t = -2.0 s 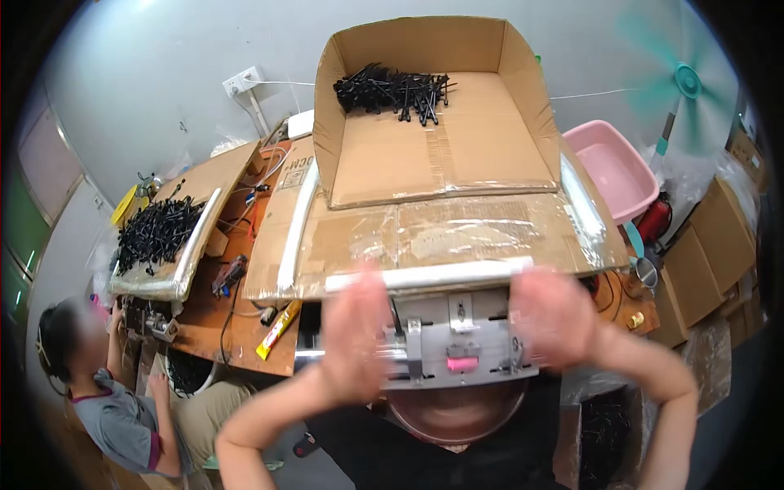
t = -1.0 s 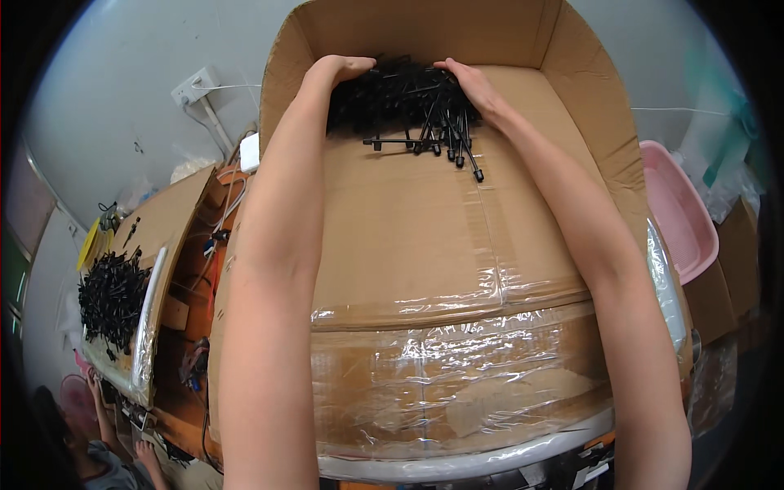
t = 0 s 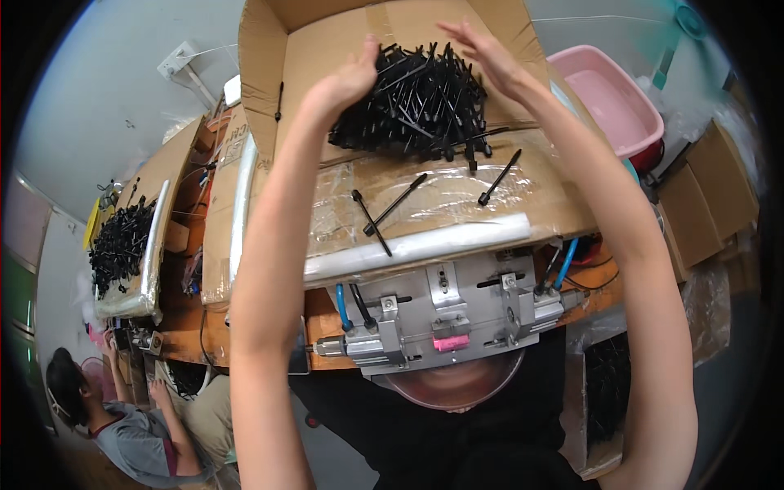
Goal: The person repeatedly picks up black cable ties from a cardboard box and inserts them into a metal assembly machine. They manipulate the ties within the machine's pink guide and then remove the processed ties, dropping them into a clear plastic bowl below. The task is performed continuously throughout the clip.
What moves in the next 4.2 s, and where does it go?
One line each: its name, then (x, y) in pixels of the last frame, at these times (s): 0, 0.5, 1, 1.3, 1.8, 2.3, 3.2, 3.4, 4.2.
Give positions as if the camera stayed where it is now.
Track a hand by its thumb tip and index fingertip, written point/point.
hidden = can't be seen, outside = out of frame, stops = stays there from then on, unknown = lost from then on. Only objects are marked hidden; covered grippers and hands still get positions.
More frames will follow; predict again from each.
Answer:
pile of black plastic ties: (414, 104) (398, 138) stops
black plastic tie: hidden hidden (383, 203) (359, 229) (323, 239) (454, 323) hidden hidden hidden
black plastic tie: hidden hidden (424, 186) (436, 123) (509, 151) (597, 199) (451, 339) (450, 353) hidden
black plastic tie: hidden hidden hidden hidden hidden hidden (414, 209) (409, 205) (400, 249)
left hand: (377, 32)/(357, 52) (349, 214)/(369, 204) (360, 221)/(361, 209) (321, 263)/(334, 248) (320, 299)/(323, 240) (450, 373)/(454, 335) (407, 373)/(414, 333) (349, 207)/(367, 190) (400, 329)/(402, 282)
right hand: (460, 23)/(436, 26) (530, 189)/(521, 177) (433, 163)/(422, 162) (457, 120)/(447, 113) (463, 141)/(451, 125) (613, 201)/(597, 174) (458, 377)/(453, 342) (517, 222)/(510, 205) (581, 122)/(560, 96)

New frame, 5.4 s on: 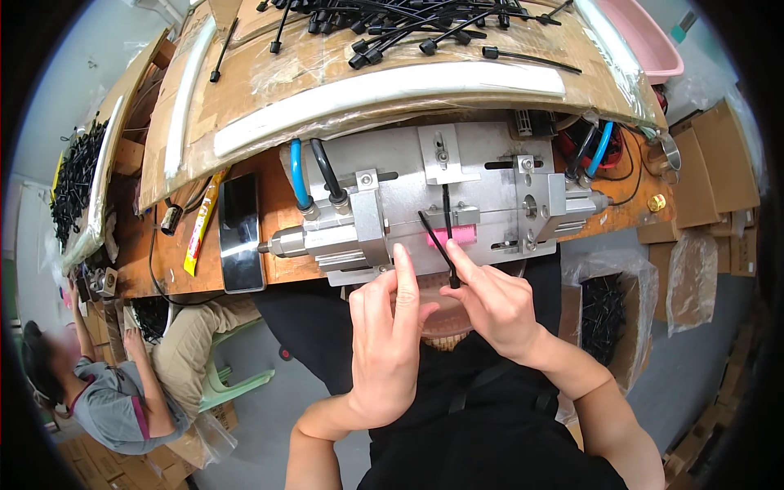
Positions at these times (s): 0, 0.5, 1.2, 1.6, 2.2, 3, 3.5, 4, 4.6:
black plastic tie: (437, 245) (458, 231) hidden hidden hidden hidden hidden hidden hidden
black plastic tie: hidden hidden (382, 23) (450, 218) (451, 230) hidden hidden hidden hidden
black plastic tie: (530, 59) (530, 59) (504, 15) (596, 40) (506, 229) hidden hidden hidden hidden
black plastic tie: (282, 27) (282, 27) (282, 27) (282, 27) (282, 27) (282, 27) (267, 40) (453, 214) hidden
black plastic tie: hidden hidden hidden hidden hidden (434, 43) (535, 40) (647, 64) (452, 231)
left hand: (425, 309)/(405, 246) (422, 306)/(398, 242) (334, 32)/(350, 15) (455, 292)/(463, 238) (451, 295)/(446, 235) (249, 69)/(251, 45) (260, 90)/(269, 60) (443, 293)/(457, 229) (428, 327)/(436, 259)
right hand: (453, 289)/(452, 240) (453, 283)/(455, 236) (513, 16)/(506, 4) (644, 76)/(616, 51) (493, 281)/(508, 238) (442, 44)/(452, 41) outside (680, 122)/(660, 76) (462, 287)/(456, 239)

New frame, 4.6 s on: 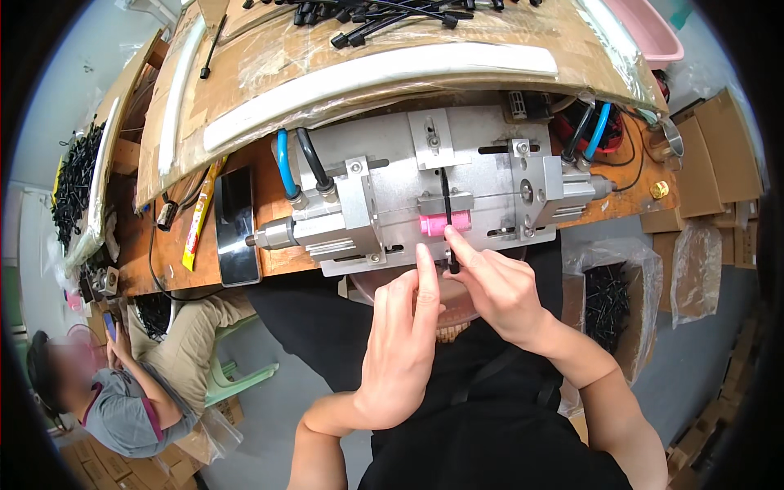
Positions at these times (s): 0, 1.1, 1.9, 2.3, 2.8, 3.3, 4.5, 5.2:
black plastic tie: hidden (295, 19) (442, 201) hidden hidden hidden hidden hidden
black plastic tie: hidden outside (637, 95) (448, 224) (451, 220) hidden hidden hidden
black plastic tie: hidden hidden (387, 22) (403, 16) (408, 35) (447, 208) hidden hidden
left hand: (424, 316)/(429, 246) (298, 29)/(308, 8) (443, 274)/(447, 219) (381, 36)/(382, 34) (344, 65)/(373, 44) (456, 278)/(455, 224) (359, 6)/outside (375, 47)/(378, 34)
right hand: (459, 275)/(451, 226) outside (595, 179)/(617, 152) (457, 276)/(451, 228) (593, 39)/(578, 16) outside outside unknown

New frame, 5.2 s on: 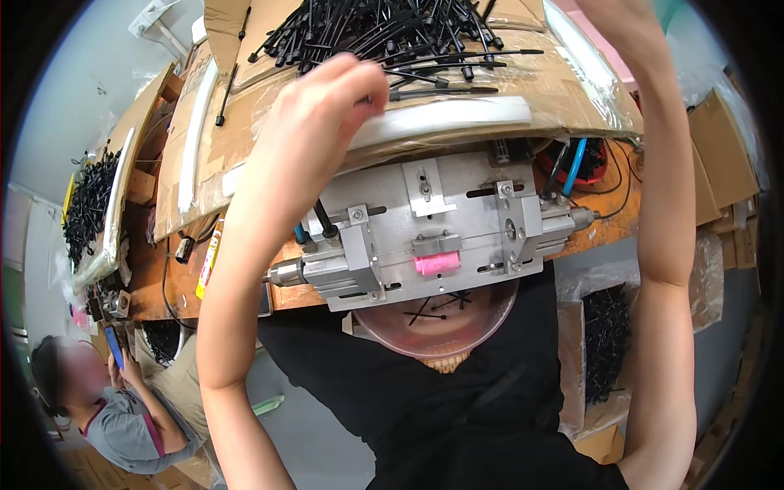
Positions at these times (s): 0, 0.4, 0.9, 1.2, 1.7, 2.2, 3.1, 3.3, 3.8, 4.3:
black plastic tie: (365, 98) (424, 236) (430, 242) hidden hidden hidden hidden hidden hidden hidden
black plastic tie: hidden (636, 41) (557, 148) (446, 261) (441, 270) hidden hidden hidden hidden hidden
black plastic tie: hidden (435, 97) (435, 97) (435, 97) (408, 100) (384, 103) (432, 227) (439, 275) hidden hidden
black plastic tie: hidden hidden hidden hidden hidden hidden (504, 271) (448, 264) (434, 264) (434, 264)
black plastic tie: hidden (381, 94) (381, 94) (381, 94) (381, 94) (381, 94) (381, 94) (381, 89) (382, 92) (375, 130)
left hand: (371, 107)/(372, 96) (419, 308)/(427, 259) (433, 311)/(431, 260) (428, 331)/(417, 280) (388, 115)/(407, 99) (363, 141)/(372, 121) (428, 295)/(438, 240) (353, 101)/(368, 83) (340, 120)/(362, 106) (343, 188)/(376, 107)
right hand: outside (650, 36)/(626, 15) (529, 247)/(543, 215) (454, 308)/(449, 264) (469, 94)/(460, 71) outside (494, 285)/(505, 242) (457, 311)/(450, 266) (441, 104)/(438, 89) outside

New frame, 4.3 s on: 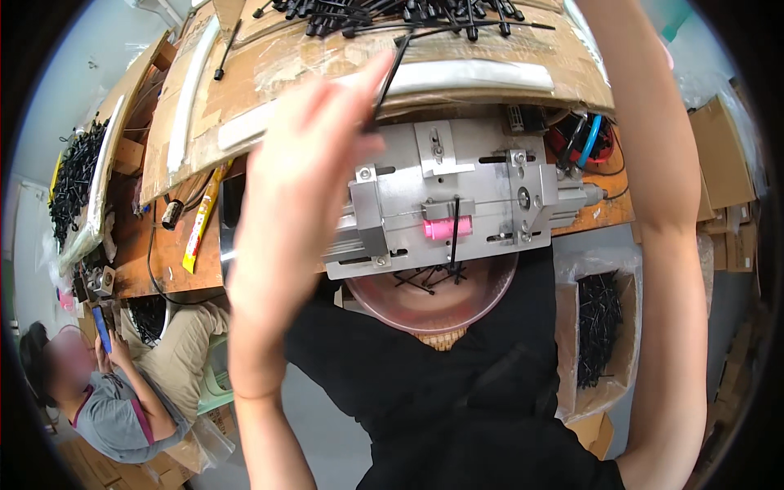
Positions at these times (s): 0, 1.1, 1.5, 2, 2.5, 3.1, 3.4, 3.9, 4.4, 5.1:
black plastic tie: hidden hidden (434, 184) (443, 208) hidden hidden hidden hidden hidden hidden
black plastic tie: hidden hidden hidden hidden (388, 58) (443, 211) (440, 210) hidden hidden hidden
black plastic tie: hidden hidden hidden hidden hidden (640, 19) (526, 233) (446, 228) (441, 227) hidden
black plastic tie: hidden hidden hidden hidden (485, 27) (485, 27) (485, 27) (510, 45) (313, 8) (444, 206)
black plastic tie: hidden hidden hidden hidden hidden hidden hidden hidden (449, 27) (611, 65)
left hand: (348, 144)/(393, 56) (415, 45)/(413, 47) (438, 272)/(443, 208) (435, 270)/(455, 208) (326, 80)/(344, 68) (449, 278)/(449, 228) (446, 261)/(451, 204) (475, 57)/(450, 52) (295, 6)/outside (443, 280)/(450, 222)
right hand: outside (449, 279)/(447, 233) (476, 277)/(486, 225) (528, 200)/(523, 169) outside (661, 25)/outside (521, 252)/(525, 214) (453, 281)/(446, 233) (462, 30)/(456, 19) (608, 120)/(605, 91)

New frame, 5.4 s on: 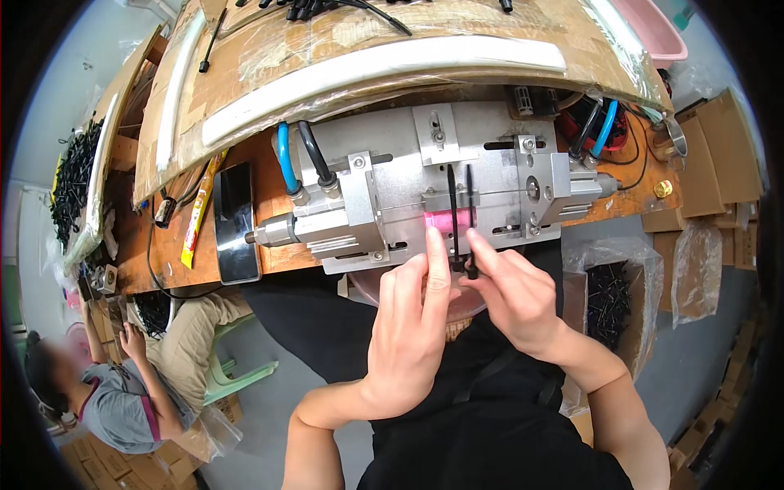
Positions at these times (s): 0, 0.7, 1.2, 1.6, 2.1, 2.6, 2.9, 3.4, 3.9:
black plastic tie: (470, 220) (455, 219) stops
black plastic tie: hidden hidden hidden hidden (484, 319) (516, 317) (522, 318) (531, 319) hidden
clear pinkish plastic bowl: (458, 296) (458, 296) (458, 296) (458, 296) (458, 296) (458, 296) (458, 296) (458, 296) (428, 281)
left hand: (440, 292)/(438, 227) (436, 308)/(435, 247) (391, 326)/(371, 270) (379, 331)/(370, 284) (424, 348)/(428, 307) (437, 358)/(441, 319) (438, 361)/(441, 322) (437, 361)/(441, 321) (436, 326)/(442, 310)
right hand: (470, 274)/(473, 227) (464, 275)/(458, 229) (466, 276)/(466, 225) (430, 266)/(433, 256) (460, 359)/(448, 353) (493, 379)/(479, 374) (496, 377)/(481, 378) (518, 368)/(485, 390) (478, 326)/(464, 303)

